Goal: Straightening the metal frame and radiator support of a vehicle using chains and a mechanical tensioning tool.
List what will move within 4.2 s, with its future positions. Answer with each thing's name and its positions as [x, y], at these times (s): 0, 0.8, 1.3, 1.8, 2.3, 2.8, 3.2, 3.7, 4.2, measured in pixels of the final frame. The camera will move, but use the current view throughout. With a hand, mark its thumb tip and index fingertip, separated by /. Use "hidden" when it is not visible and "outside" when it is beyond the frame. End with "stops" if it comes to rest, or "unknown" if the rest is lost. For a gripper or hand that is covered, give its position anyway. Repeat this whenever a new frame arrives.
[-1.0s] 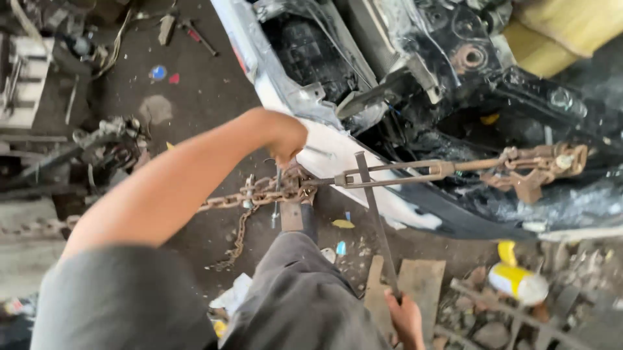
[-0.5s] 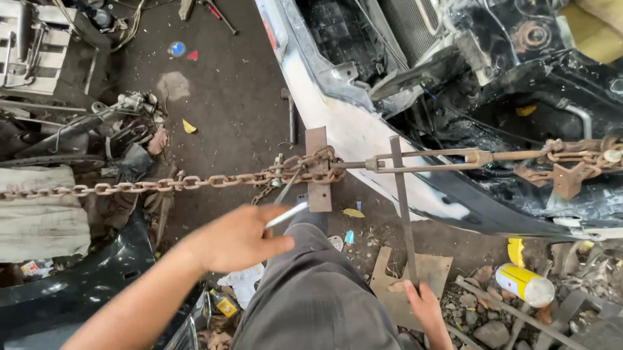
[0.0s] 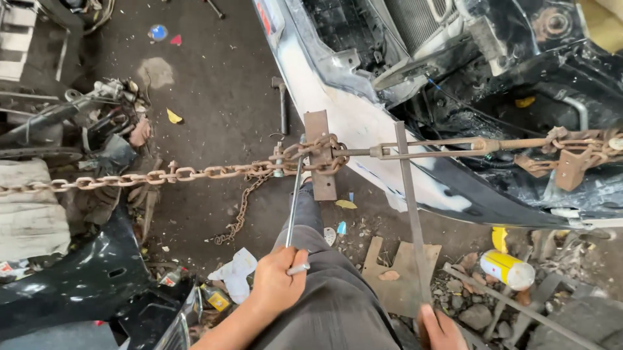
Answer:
long flat steel bar: [413, 218] [535, 255] [454, 60] [443, 61] [427, 63] [414, 56] [397, 121] [382, 175] [402, 217]
chrome T-handle socket wrench: [294, 206] [296, 208] [302, 204] [296, 203] [291, 209] [290, 206] [286, 203] [284, 197] [287, 197]
rusty turnbuckle tensioner: [433, 149] [432, 150] [439, 152] [447, 149] [458, 145] [430, 150] stops
left hand: [305, 254]/[296, 265] [304, 258]/[301, 265] [310, 259]/[307, 264] [299, 265]/[298, 268] [296, 265]/[295, 268] [293, 262]/[293, 268] [289, 260]/[289, 268] [281, 259]/[283, 269] [278, 243]/[280, 235]
right hand: [428, 308]/[423, 318] outside outside unknown

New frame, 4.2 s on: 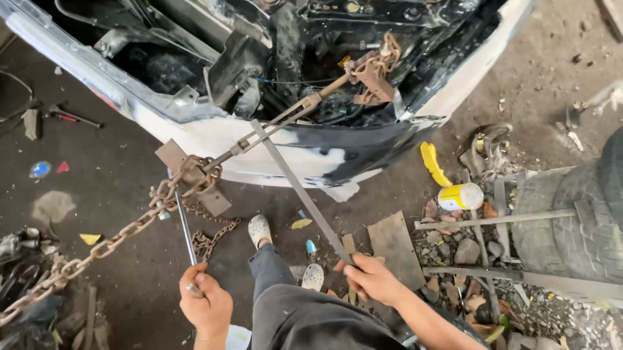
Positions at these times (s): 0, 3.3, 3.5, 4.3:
long flat steel bar: [302, 192] outside outside outside
chrome T-handle socket wrench: [186, 230] hidden [220, 228] [198, 205]
right hand: [348, 267]/[343, 269] outside outside [295, 211]/[286, 194]

